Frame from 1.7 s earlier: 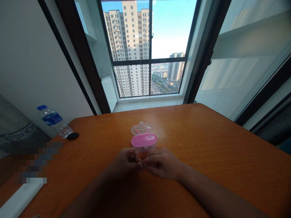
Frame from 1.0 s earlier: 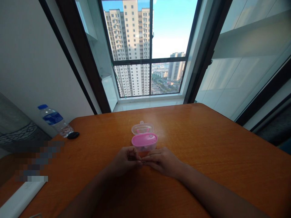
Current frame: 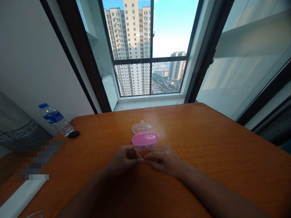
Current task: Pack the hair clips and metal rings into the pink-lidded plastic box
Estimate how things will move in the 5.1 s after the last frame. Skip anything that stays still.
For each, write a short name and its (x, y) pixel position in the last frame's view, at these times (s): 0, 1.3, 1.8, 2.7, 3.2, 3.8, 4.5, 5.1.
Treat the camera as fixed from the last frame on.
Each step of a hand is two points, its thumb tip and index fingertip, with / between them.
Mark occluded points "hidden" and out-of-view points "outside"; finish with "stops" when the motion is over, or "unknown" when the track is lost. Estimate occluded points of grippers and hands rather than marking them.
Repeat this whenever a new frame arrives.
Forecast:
small metal ring with pale ornament: (142, 159) (144, 148) (140, 157) (144, 157) (134, 142) (133, 142) (133, 142) (139, 136)
left hand: (143, 161)/(137, 159) (140, 151)/(136, 149) (143, 161)/(135, 156) (144, 159)/(139, 157) (133, 145)/(133, 144) (132, 143)/(132, 142) (132, 143)/(132, 142) (127, 139)/(130, 138)
right hand: (147, 164)/(144, 161) (150, 152)/(148, 147) (147, 163)/(142, 158) (148, 159)/(146, 158) (152, 146)/(152, 130) (149, 152)/(148, 133) (149, 152)/(148, 133) (151, 148)/(151, 131)

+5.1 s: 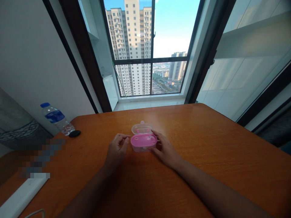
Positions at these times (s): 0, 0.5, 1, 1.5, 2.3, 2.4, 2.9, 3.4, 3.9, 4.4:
small metal ring with dark ornament: hidden hidden hidden hidden (144, 159) (143, 157) (143, 156) (143, 156) (144, 147) (144, 148)
left hand: (128, 139)/(130, 138) (122, 158)/(120, 159) (121, 158)/(119, 162) (121, 161)/(118, 165) (146, 161)/(138, 161) (145, 160)/(137, 160) (144, 159)/(137, 160) (144, 157)/(137, 159) (141, 151)/(134, 151) (141, 151)/(135, 151)
right hand: (151, 148)/(152, 131) (153, 145)/(154, 129) (157, 141)/(157, 130) (158, 141)/(156, 131) (147, 166)/(145, 160) (147, 165)/(144, 159) (148, 161)/(144, 158) (149, 159)/(144, 157) (149, 153)/(149, 149) (149, 152)/(148, 148)

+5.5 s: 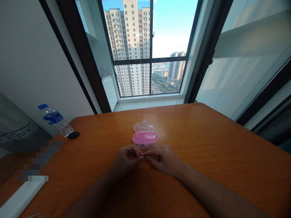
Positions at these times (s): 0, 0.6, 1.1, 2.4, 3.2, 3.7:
small metal ring with dark ornament: (144, 155) (153, 140) (153, 140) (145, 142) hidden hidden
left hand: (143, 158)/(138, 158) (140, 149)/(130, 131) (144, 153)/(137, 134) (140, 153)/(130, 130) (140, 150)/(141, 137) (145, 150)/(140, 139)
right hand: (148, 158)/(144, 156) (156, 141)/(152, 141) (156, 141)/(154, 141) (151, 153)/(160, 123) (150, 148)/(147, 138) (148, 152)/(146, 138)

